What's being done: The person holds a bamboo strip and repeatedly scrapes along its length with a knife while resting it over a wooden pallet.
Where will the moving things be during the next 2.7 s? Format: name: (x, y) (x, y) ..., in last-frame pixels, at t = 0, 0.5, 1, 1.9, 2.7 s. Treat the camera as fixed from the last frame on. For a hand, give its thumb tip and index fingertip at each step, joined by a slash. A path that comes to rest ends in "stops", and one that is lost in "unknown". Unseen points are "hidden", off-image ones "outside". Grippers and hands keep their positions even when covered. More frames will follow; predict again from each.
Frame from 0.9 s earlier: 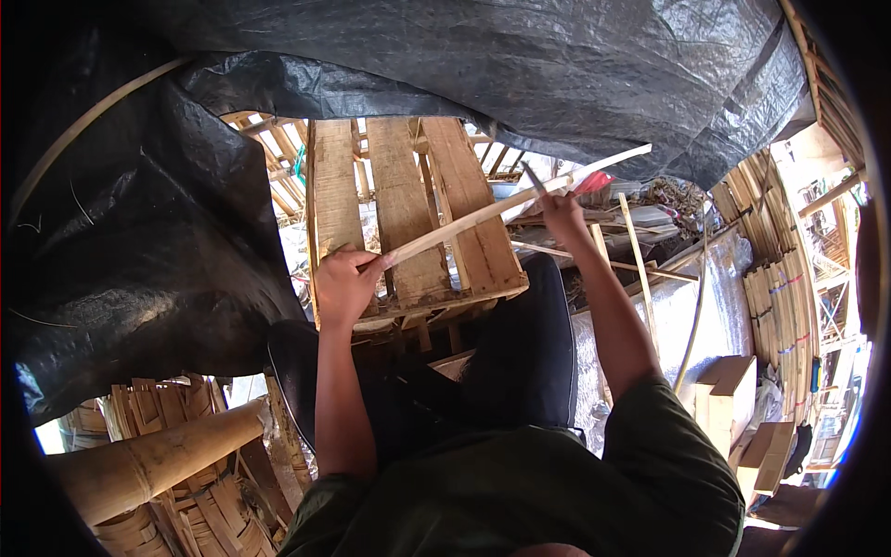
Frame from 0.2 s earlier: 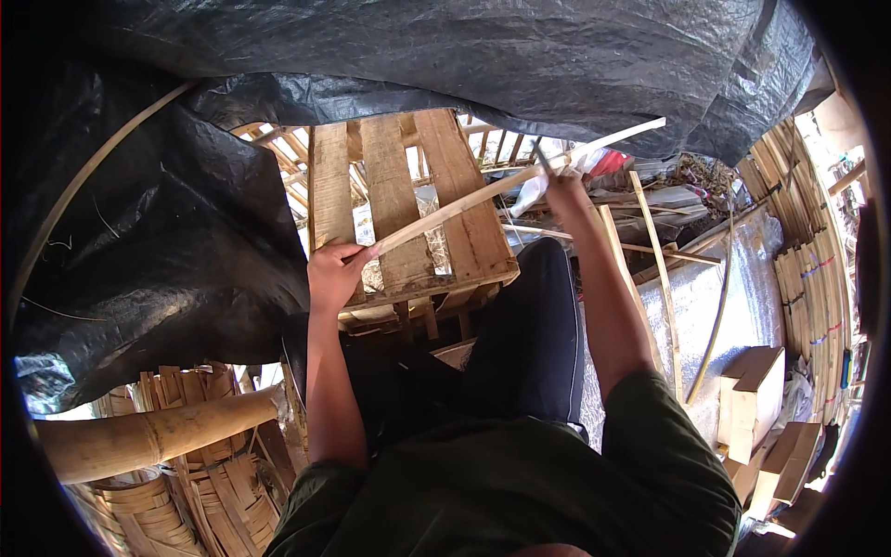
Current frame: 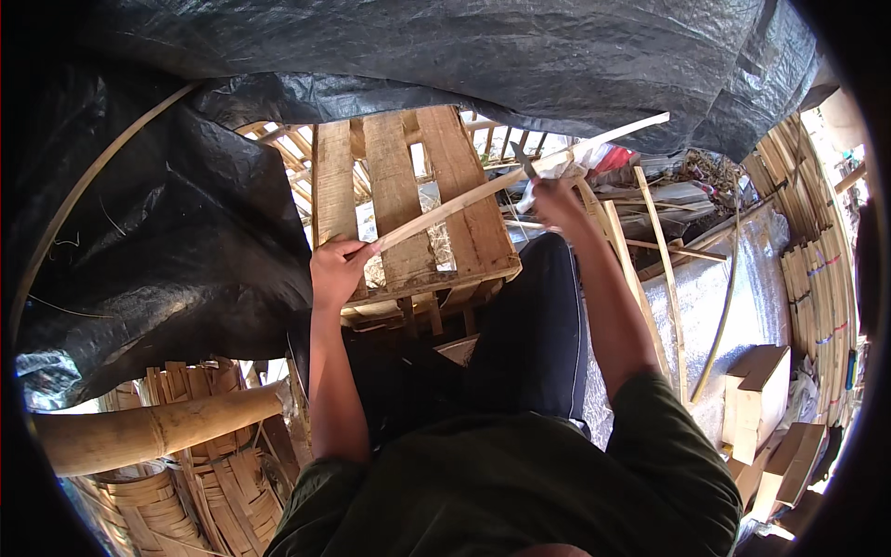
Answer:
knife with pink handle: (533, 174) (558, 169) (574, 162) (453, 200) (433, 260)
right hand: (562, 167)/(552, 179) (540, 176)/(539, 186) (542, 173)/(539, 191) (471, 222)/(468, 220) (539, 270)/(549, 242)

